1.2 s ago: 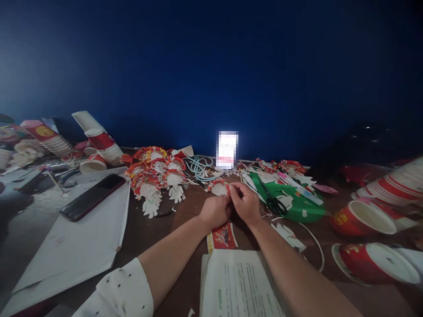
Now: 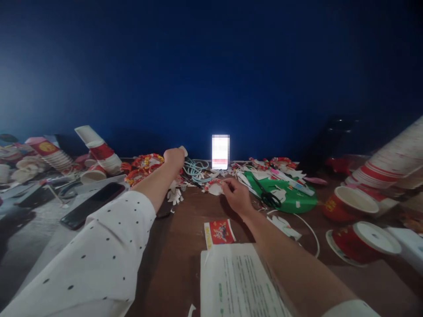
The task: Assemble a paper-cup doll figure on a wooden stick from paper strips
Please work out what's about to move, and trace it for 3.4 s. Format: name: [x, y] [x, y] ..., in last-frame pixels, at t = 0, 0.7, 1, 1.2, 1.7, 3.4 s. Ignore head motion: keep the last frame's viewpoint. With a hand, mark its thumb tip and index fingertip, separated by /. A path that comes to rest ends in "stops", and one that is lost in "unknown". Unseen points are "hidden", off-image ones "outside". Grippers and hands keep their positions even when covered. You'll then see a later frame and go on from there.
red and white paper cup: hidden [222, 166] [223, 169] [215, 174] [211, 174] [201, 163]
red printed paper piece: [219, 232] [219, 232] [219, 232] [219, 232] [219, 232] [213, 182]
right hand: [223, 183]/[221, 184] [228, 173]/[229, 177] [228, 172]/[230, 174] [220, 177]/[221, 179] [215, 190]/[215, 188] [222, 182]/[217, 183]

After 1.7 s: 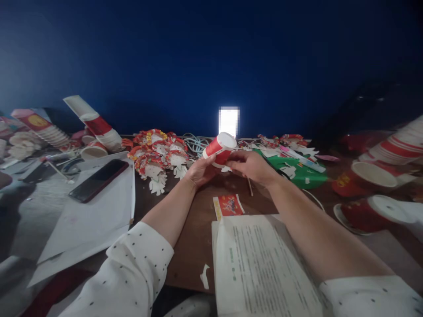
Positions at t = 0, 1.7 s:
red and white paper cup: [220, 150] [210, 137]
red printed paper piece: [229, 206] [223, 158]
left hand: [217, 154]/[221, 146] [226, 158]/[222, 157]
right hand: [226, 165]/[225, 163] [233, 158]/[226, 159]

